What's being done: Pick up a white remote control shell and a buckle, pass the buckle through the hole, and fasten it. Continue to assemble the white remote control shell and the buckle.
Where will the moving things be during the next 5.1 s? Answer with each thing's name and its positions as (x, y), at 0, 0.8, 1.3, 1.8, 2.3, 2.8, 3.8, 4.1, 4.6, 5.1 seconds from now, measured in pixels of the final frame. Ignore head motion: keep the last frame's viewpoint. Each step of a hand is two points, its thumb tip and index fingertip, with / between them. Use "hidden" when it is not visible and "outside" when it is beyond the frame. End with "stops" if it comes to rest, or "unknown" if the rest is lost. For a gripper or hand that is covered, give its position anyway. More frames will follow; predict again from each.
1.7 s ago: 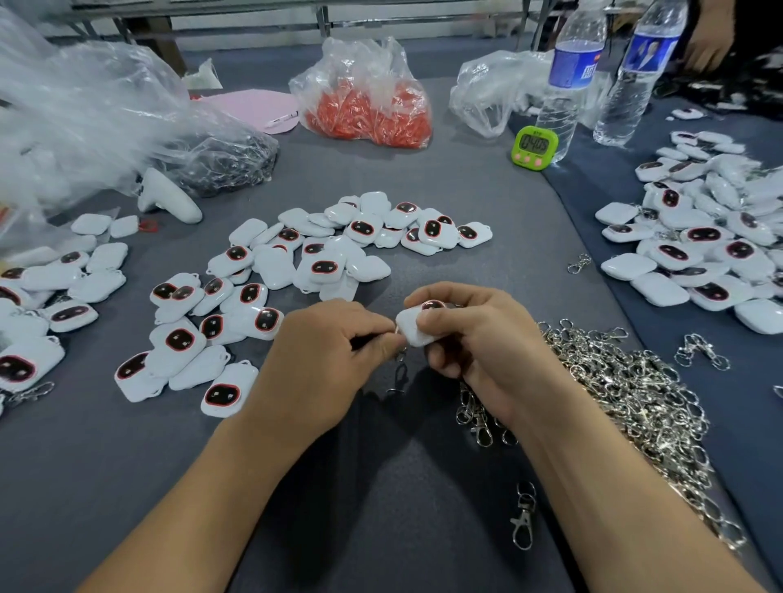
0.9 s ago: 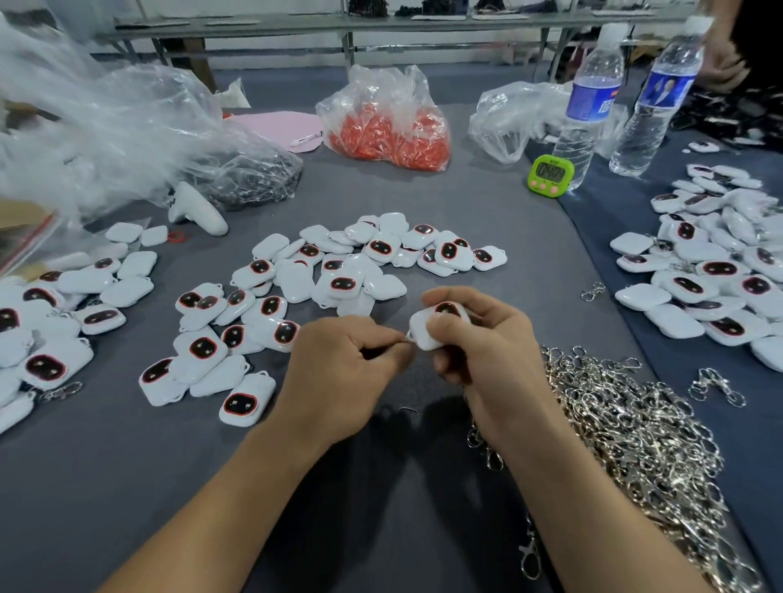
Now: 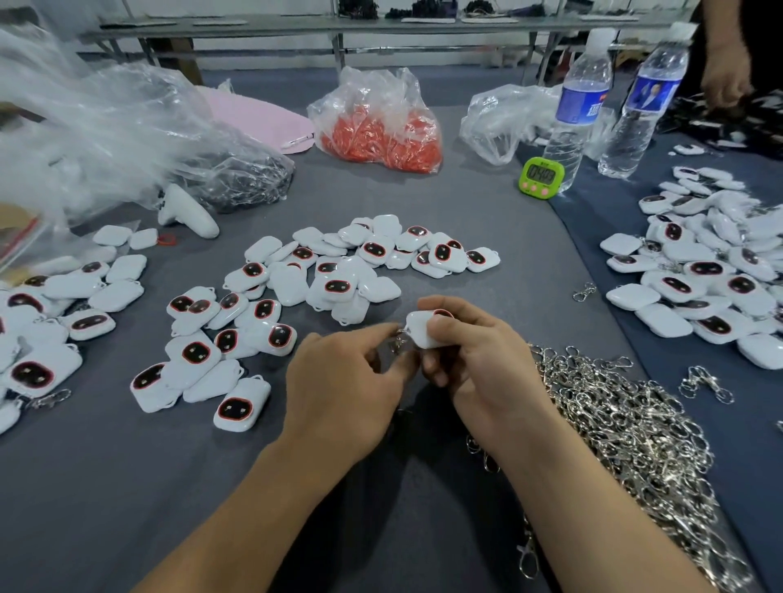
white remote control shell: (431, 328) (427, 330) (441, 322) (435, 327) (435, 326) (429, 336) (676, 309) stops
metal swivel buckle: (399, 340) (399, 344) (409, 333) (406, 344) (403, 367) (404, 359) hidden hidden hidden hidden
white remote control shell: (379, 289) (379, 289) (379, 289) (379, 289) (379, 289) (379, 289) (379, 289) (379, 289) (467, 280) (434, 340)
metal swivel buckle: hidden hidden hidden hidden hidden hidden (418, 362) (374, 343) (381, 350) (400, 342)
left hand: (418, 340)/(415, 328) (411, 344)/(415, 356) (395, 326)/(411, 327) (416, 346)/(421, 346) (417, 344)/(424, 360) (403, 352)/(399, 356) (421, 356)/(414, 349) (374, 339)/(380, 324) (388, 351)/(381, 339) (386, 349)/(391, 342)
right hand: (423, 331)/(415, 309) (427, 332)/(414, 311) (435, 325)/(425, 301) (427, 331)/(416, 306) (432, 328)/(420, 304) (425, 337)/(411, 317) (435, 334)/(410, 313) (394, 322)/(380, 262) (461, 287)/(449, 282) (404, 351)/(403, 337)

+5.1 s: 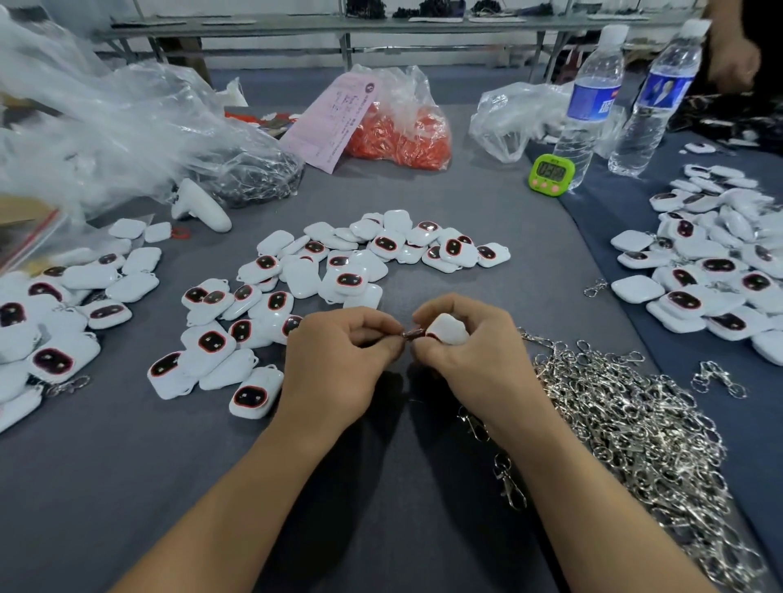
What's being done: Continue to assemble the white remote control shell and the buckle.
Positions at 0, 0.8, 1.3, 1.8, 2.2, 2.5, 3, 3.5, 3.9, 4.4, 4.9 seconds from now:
white remote control shell: (447, 330) (476, 318) (451, 326) (464, 320) (463, 327) (462, 329) (464, 318) (445, 321) (433, 334) (433, 342) (448, 330)
metal swivel buckle: (412, 333) (414, 328) (388, 363) (413, 332) (418, 348) (416, 354) (373, 370) (391, 359) (405, 351) (413, 353) (422, 355)
left hand: (398, 340)/(403, 332) (405, 335)/(413, 322) (397, 339)/(398, 329) (403, 337)/(408, 327) (410, 352)/(418, 343) (408, 356)/(417, 358) (375, 326)/(378, 328) (409, 356)/(406, 346) (409, 355)/(414, 345) (411, 349)/(409, 347) (421, 330)/(425, 331)
right hand: (416, 341)/(415, 327) (430, 328)/(429, 331) (411, 331)/(409, 329) (421, 323)/(419, 325) (426, 336)/(416, 340) (421, 338)/(414, 345) (431, 328)/(446, 304) (426, 324)/(441, 301) (430, 330)/(422, 318) (435, 340)/(420, 332) (449, 327)/(434, 321)

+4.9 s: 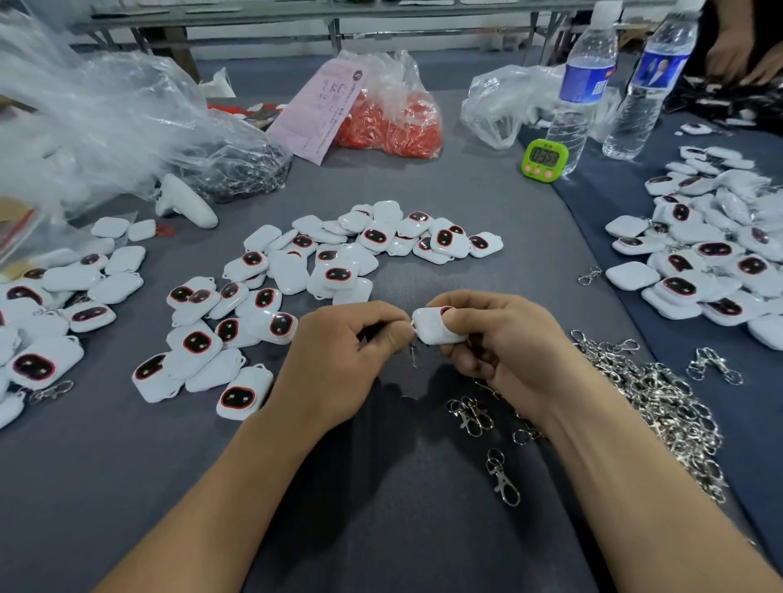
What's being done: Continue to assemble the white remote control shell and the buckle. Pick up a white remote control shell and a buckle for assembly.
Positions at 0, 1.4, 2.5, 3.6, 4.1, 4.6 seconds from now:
white remote control shell: (438, 325) (429, 316) (411, 314) (492, 264) (741, 228) (741, 228)
metal swivel buckle: (412, 351) (404, 346) hidden (461, 285) hidden hidden
metal swivel buckle: hidden hidden hidden (436, 341) (441, 331) (401, 358)
left hand: (411, 326)/(415, 326) (404, 322)/(415, 325) (389, 332)/(387, 349) (404, 335)/(399, 317) (471, 392)/(471, 355) (420, 362)/(422, 347)
right hand: (440, 322)/(425, 315) (433, 313)/(418, 301) (407, 318)/(396, 308) (496, 271)/(488, 262) (457, 310)/(442, 279) (430, 273)/(449, 218)

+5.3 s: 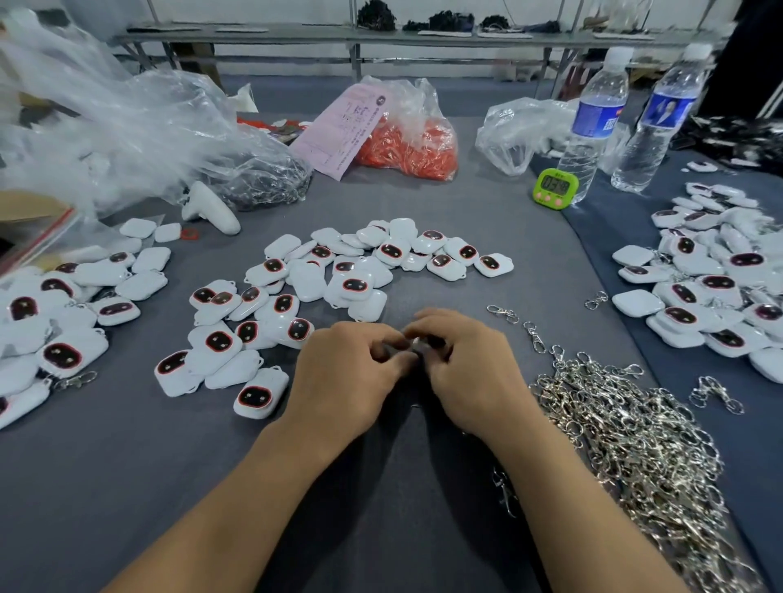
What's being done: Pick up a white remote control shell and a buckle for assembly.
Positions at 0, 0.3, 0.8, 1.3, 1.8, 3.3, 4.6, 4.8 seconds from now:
white remote control shell: (423, 347) (432, 341) (443, 323) (448, 337) (448, 334) (464, 332) (443, 322) (428, 338)
metal swivel buckle: (401, 350) (399, 345) (411, 351) (416, 339) (413, 343) (426, 366) (404, 347) (401, 344)
left hand: (418, 352)/(412, 337) (397, 345)/(410, 331) (409, 341)/(415, 336) (410, 333)/(411, 335) (401, 328)/(407, 328) (411, 368)/(423, 363) (403, 355)/(407, 353) (404, 362)/(413, 351)
right hand: (423, 351)/(401, 332) (425, 348)/(423, 298) (422, 339)/(405, 322) (415, 345)/(417, 350) (431, 342)/(413, 332) (432, 354)/(427, 356) (435, 322)/(446, 326) (425, 337)/(431, 327)

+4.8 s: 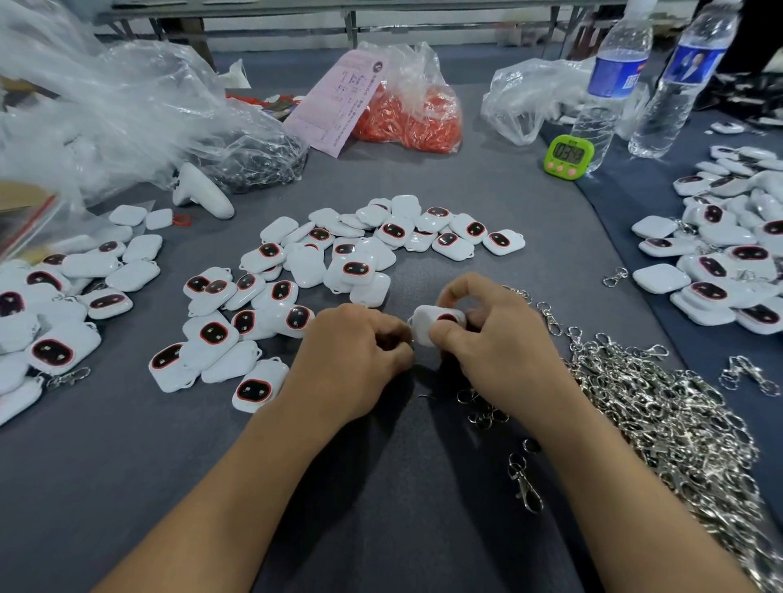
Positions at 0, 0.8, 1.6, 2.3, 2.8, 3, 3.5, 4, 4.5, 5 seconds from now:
white remote control shell: (437, 325) (438, 334) (452, 323) (449, 318) (444, 307) (447, 309) (438, 324) (457, 311) (455, 311) (495, 268)
metal swivel buckle: (407, 330) hidden (417, 348) (426, 336) (417, 307) (411, 330) (406, 336) (422, 314) (423, 313) (465, 281)
left hand: (411, 349)/(420, 337) (417, 337)/(411, 341) (417, 320)/(426, 327) (418, 326)/(429, 319) (425, 309)/(439, 311) (423, 308)/(427, 336) (408, 341)/(402, 354) (426, 319)/(430, 318) (426, 319)/(439, 314) (417, 334)/(425, 301)
right hand: (433, 322)/(439, 312) (432, 327)/(429, 332) (453, 314)/(435, 321) (453, 310)/(433, 312) (450, 303)/(429, 300) (451, 301)/(430, 299) (438, 313)/(421, 313) (458, 304)/(440, 297) (459, 302)/(438, 303) (496, 290)/(480, 264)

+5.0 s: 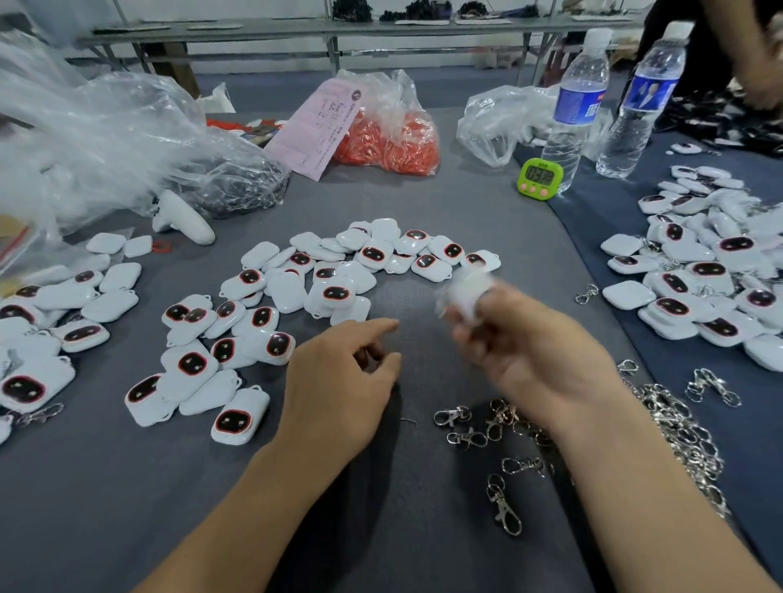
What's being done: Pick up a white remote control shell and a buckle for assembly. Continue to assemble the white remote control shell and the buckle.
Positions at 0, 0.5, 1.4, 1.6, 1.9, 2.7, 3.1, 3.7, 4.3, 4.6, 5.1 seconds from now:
white remote control shell: (469, 293) (735, 265) (735, 265) (735, 265) (735, 265) (735, 265) (735, 265) (735, 265) hidden hidden hidden
white remote control shell: (431, 268) (431, 268) (418, 298) (420, 330) (443, 327) (439, 345) (439, 341) (438, 345) (444, 366) (445, 370) (439, 333)
metal swivel buckle: (451, 417) (461, 424) (420, 377) (410, 378) (402, 381) (394, 376) (392, 383) (394, 374) (405, 351) (404, 358) (391, 361)
left hand: (398, 358)/(405, 325) (464, 430)/(473, 399) (418, 364)/(429, 355) (404, 352)/(415, 343) (397, 355)/(407, 350) (387, 349)/(401, 334) (389, 343)/(399, 327) (391, 349)/(396, 343) (398, 352)/(408, 343) (399, 359)/(410, 356) (386, 372)/(385, 368)
right hand: (470, 314)/(455, 289) (463, 313)/(452, 291) (414, 323)/(410, 294) (417, 338)/(418, 326) (435, 335)/(416, 322) (397, 350)/(399, 351) (400, 344)/(394, 341) (401, 348)/(397, 349) (404, 346)/(404, 345) (403, 351)/(401, 352) (425, 343)/(405, 319)

